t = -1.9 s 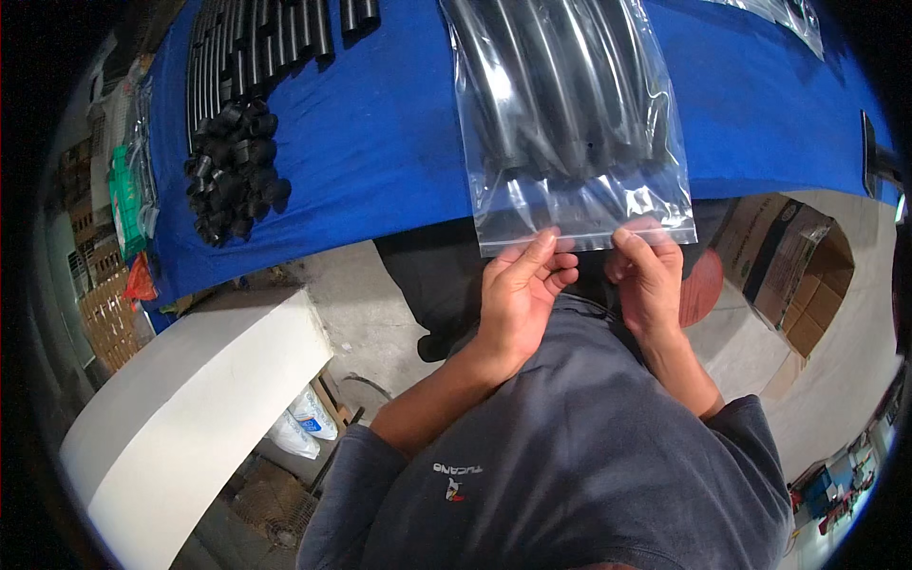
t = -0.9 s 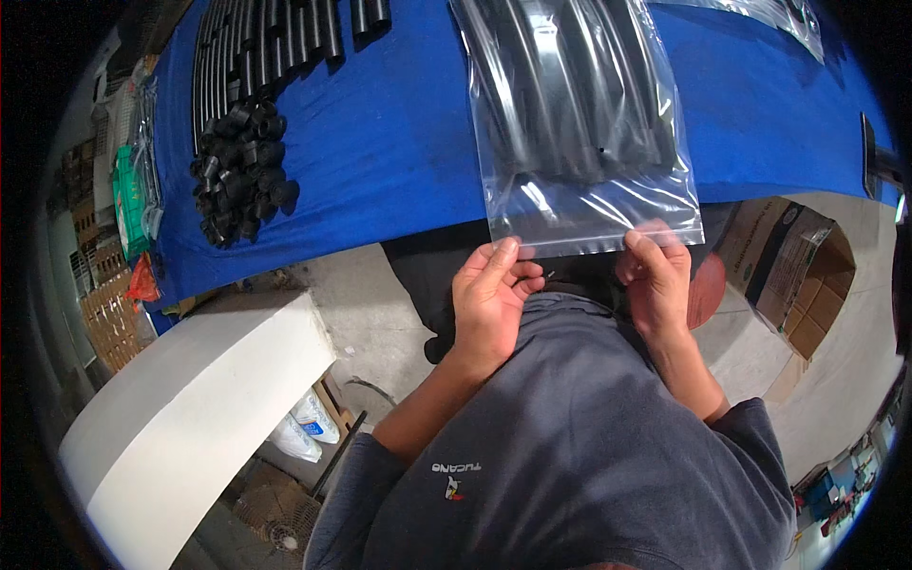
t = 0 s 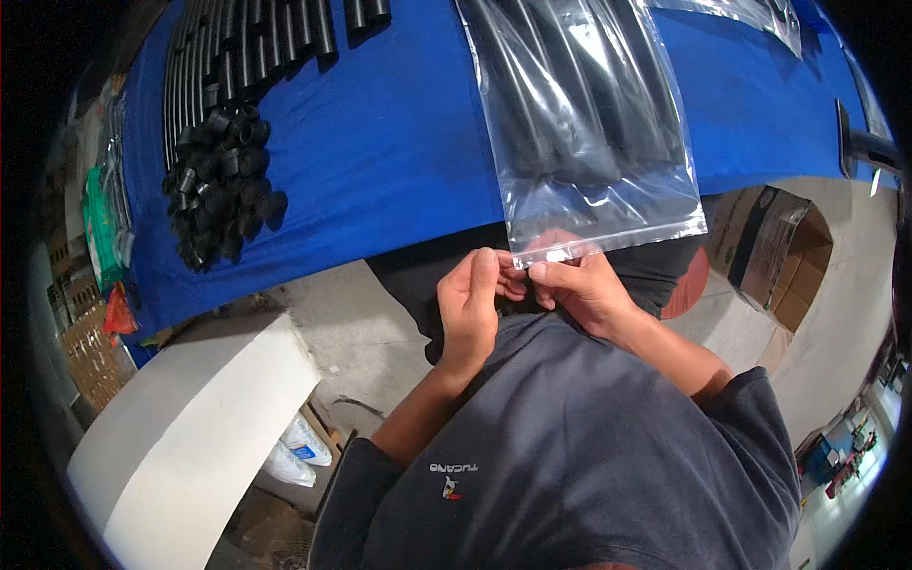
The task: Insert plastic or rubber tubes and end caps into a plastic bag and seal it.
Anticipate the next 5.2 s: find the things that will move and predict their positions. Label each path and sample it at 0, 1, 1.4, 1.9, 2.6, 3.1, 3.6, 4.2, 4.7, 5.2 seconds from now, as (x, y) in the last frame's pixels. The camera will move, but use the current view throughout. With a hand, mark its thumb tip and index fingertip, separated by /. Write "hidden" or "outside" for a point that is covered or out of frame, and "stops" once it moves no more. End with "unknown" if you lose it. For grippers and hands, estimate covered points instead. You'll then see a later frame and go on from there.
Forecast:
clear zip bag filled with black tubes: (584, 107) (569, 108) (574, 108) (569, 102) (560, 105) (561, 107) (558, 112) (589, 14) hidden outside
left hand: (492, 250)/(516, 260) (505, 241)/(509, 269) (493, 237)/(497, 272) (494, 240)/(499, 268) (468, 89)/(442, 83) (486, 75)/(467, 100) (474, 87)/(463, 109) outside/(470, 0) unknown
right hand: (534, 264)/(527, 257) (521, 249)/(524, 255) (595, 227)/(603, 240) (704, 209)/(705, 221) (623, 105)/(641, 104) (611, 71)/(632, 84) (621, 79)/(633, 97) outside/(678, 9) unknown

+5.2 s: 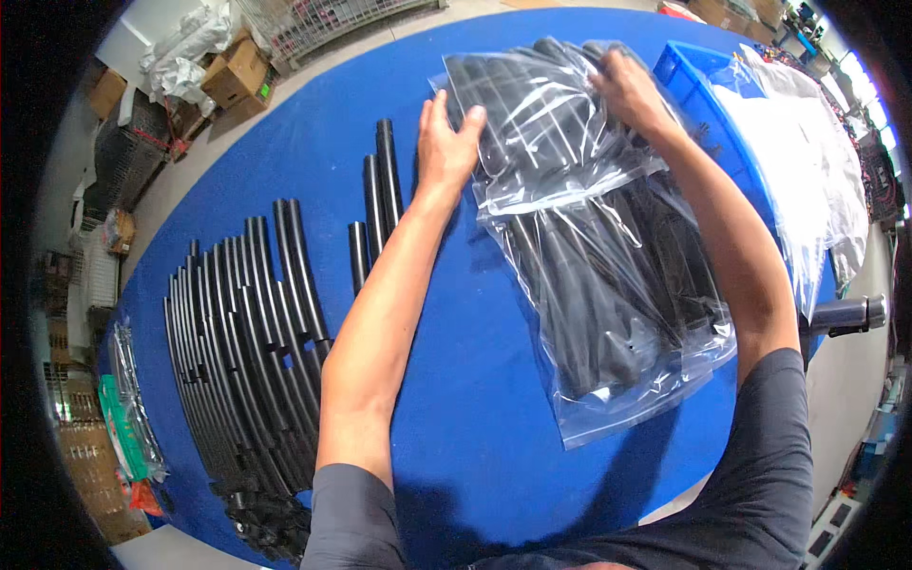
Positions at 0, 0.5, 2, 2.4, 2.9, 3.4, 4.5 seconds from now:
clear zip bag filled with black tubes: (546, 125) (535, 122) (528, 112) stops
black tube: (373, 207) (373, 207) (515, 396) (526, 392) (526, 405) (614, 475) (469, 562)
black end cap: hidden hidden hidden hidden (341, 532) (504, 517) (507, 540)
left hand: (476, 108)/(437, 99) (497, 119)/(459, 104) (534, 513)/(530, 501) (324, 511)/(313, 508) (355, 518)/(347, 520) (518, 506)/(507, 491) outside
right hand: (585, 74)/(602, 64) (553, 119)/(566, 79) (532, 471)/(544, 437) (522, 469)/(534, 433) (523, 480)/(548, 463) (591, 536)/(598, 513) outside

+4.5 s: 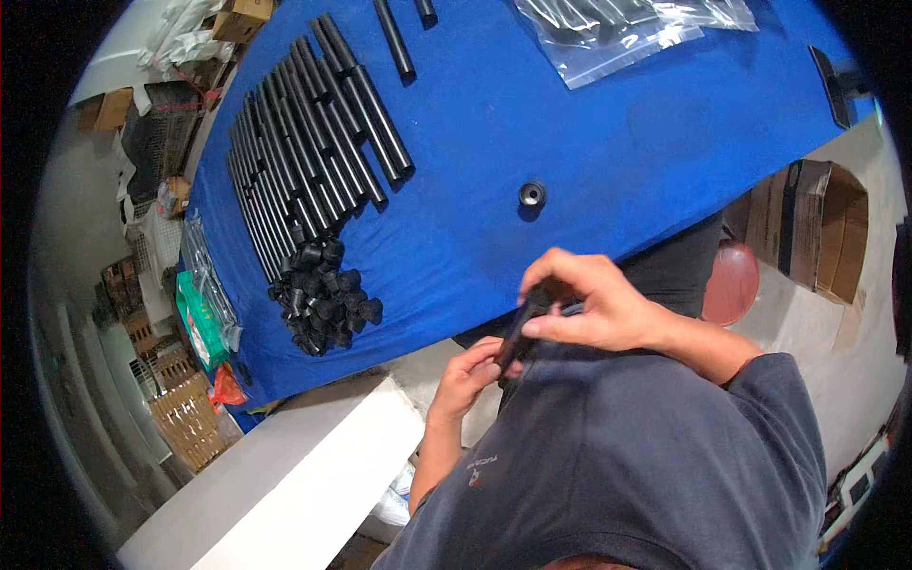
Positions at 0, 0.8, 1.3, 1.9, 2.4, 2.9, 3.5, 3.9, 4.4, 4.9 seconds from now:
black tube: (524, 328) (679, 203) (627, 191) (624, 178) (605, 195) (593, 210) (561, 249) (532, 206) (524, 191) (481, 185)
black end cap: (532, 195) (558, 197) hidden hidden hidden hidden hidden (563, 208) (560, 201) (541, 215)
left hand: (501, 369)/(512, 344) (563, 207)/(556, 187) (599, 204)/(583, 166) (601, 201)/(583, 170) (604, 208)/(586, 177) (609, 220)/(586, 182) (580, 234)/(571, 194) (564, 211)/(555, 190) (557, 202)/(548, 182) (532, 200)/(518, 180)
right hand: (531, 329)/(525, 292) (600, 231)/(615, 195) (718, 179)/(672, 191) (697, 156)/(666, 169) (567, 224)/(568, 217) (563, 235)/(575, 234) (505, 261)/(498, 240) unknown

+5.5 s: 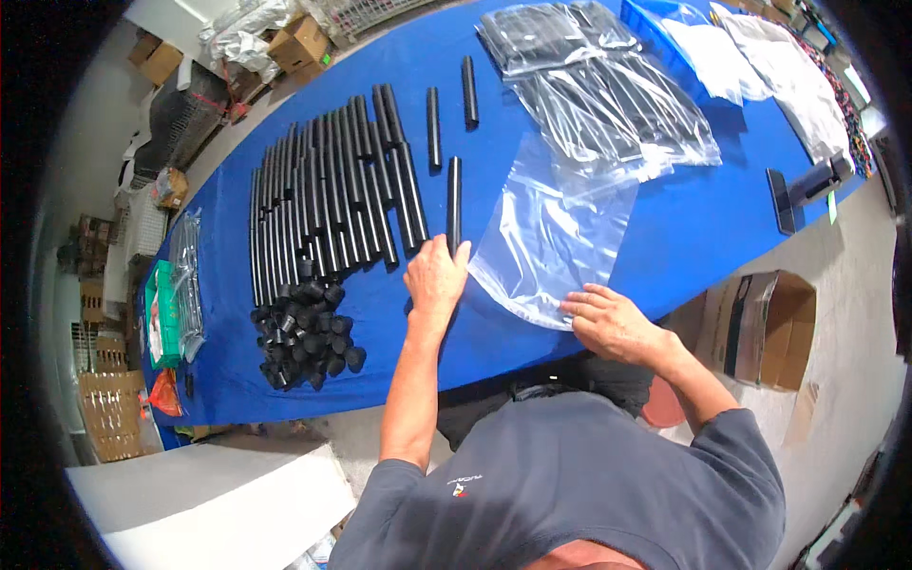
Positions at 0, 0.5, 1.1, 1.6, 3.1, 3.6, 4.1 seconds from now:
black end cap: (490, 284) (457, 266) stops
left hand: (466, 246)/(441, 239) (542, 326)/(547, 314) (593, 329)/(587, 306) (584, 321)/(582, 313) (555, 261)/(557, 253) (602, 311)/(585, 265) (537, 300)/(539, 269)
right hand: (583, 334)/(575, 322) (630, 304)/(640, 289) (606, 312)/(596, 313) (583, 308)/(583, 318) (606, 314)/(641, 277) (601, 284)/(617, 249) (625, 254)/(634, 236)

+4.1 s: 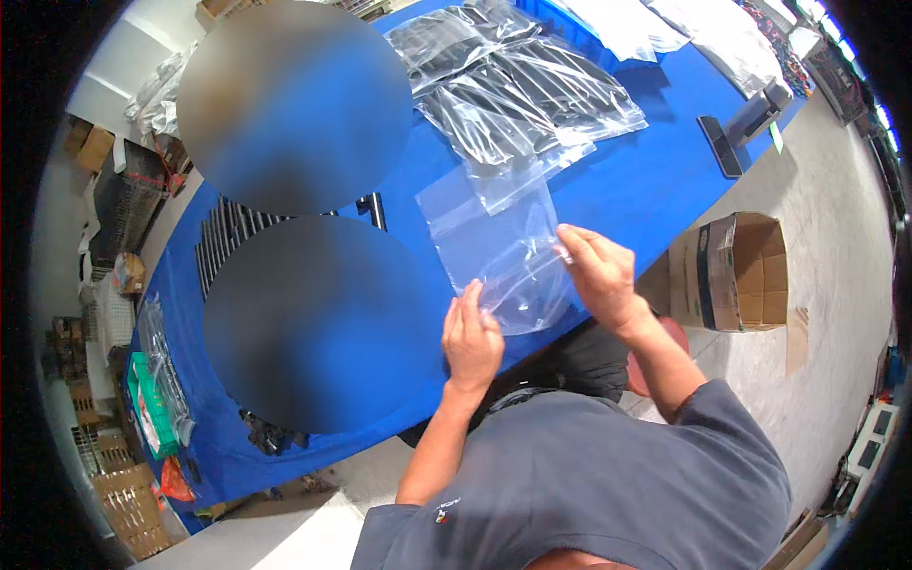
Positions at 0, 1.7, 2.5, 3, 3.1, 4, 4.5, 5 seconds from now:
clear zip bag: (499, 245) (511, 287) (476, 299) (472, 278) (474, 271) (499, 291) (503, 273) (482, 280)
left hand: (484, 316)/(478, 285) (446, 342)/(440, 358) (464, 405)/(460, 425) (461, 307)/(453, 288) (464, 303)/(457, 284) (488, 242)/(469, 209) (461, 216)/(446, 193) (503, 380)/(482, 376)
right hand: (557, 251)/(561, 231) (479, 286)/(477, 234) (453, 300)/(422, 255) (515, 247)/(490, 206) (581, 277)/(564, 226) (597, 282)/(591, 271) (599, 278)/(596, 255) (468, 298)/(443, 267)

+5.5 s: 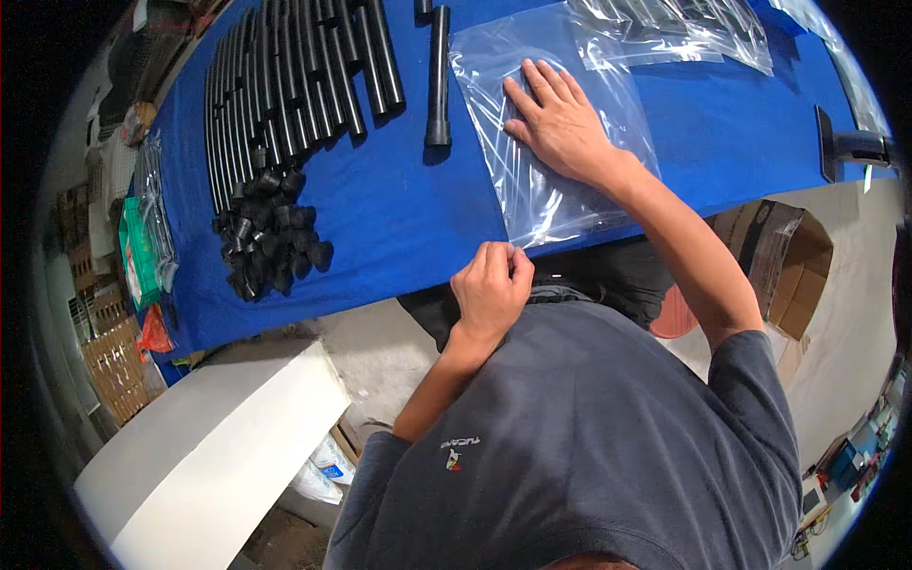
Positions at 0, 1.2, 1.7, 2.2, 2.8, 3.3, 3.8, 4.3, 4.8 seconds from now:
black tube: (439, 76) (653, 242) (680, 289) (660, 268) (622, 190) (611, 161) (594, 156) (590, 128) (584, 105)
black end cap: (437, 135) hidden (629, 246) (608, 223) (579, 127) (571, 97) (553, 94) (557, 66) (541, 47)
clear zip bag: (553, 128) (575, 108) (575, 110) (568, 122) (593, 117) (540, 95) (538, 115) (535, 118) (551, 128)
left hand: (517, 249)/(510, 251) (550, 242)/(572, 205) (590, 240)/(592, 187) (580, 211)/(577, 207) (612, 224)/(605, 223) (525, 158)/(507, 116) (584, 226)/(571, 155) (582, 227)/(570, 154) (575, 210)/(556, 153)
right hand: (510, 121)/(511, 78) (743, 217)/(710, 166) (707, 336)/(697, 314) (690, 319)/(680, 307) (639, 248)/(645, 227) (630, 242)/(651, 212) (622, 237)/(634, 230) (628, 237)/(631, 218) (636, 216)/(626, 202)

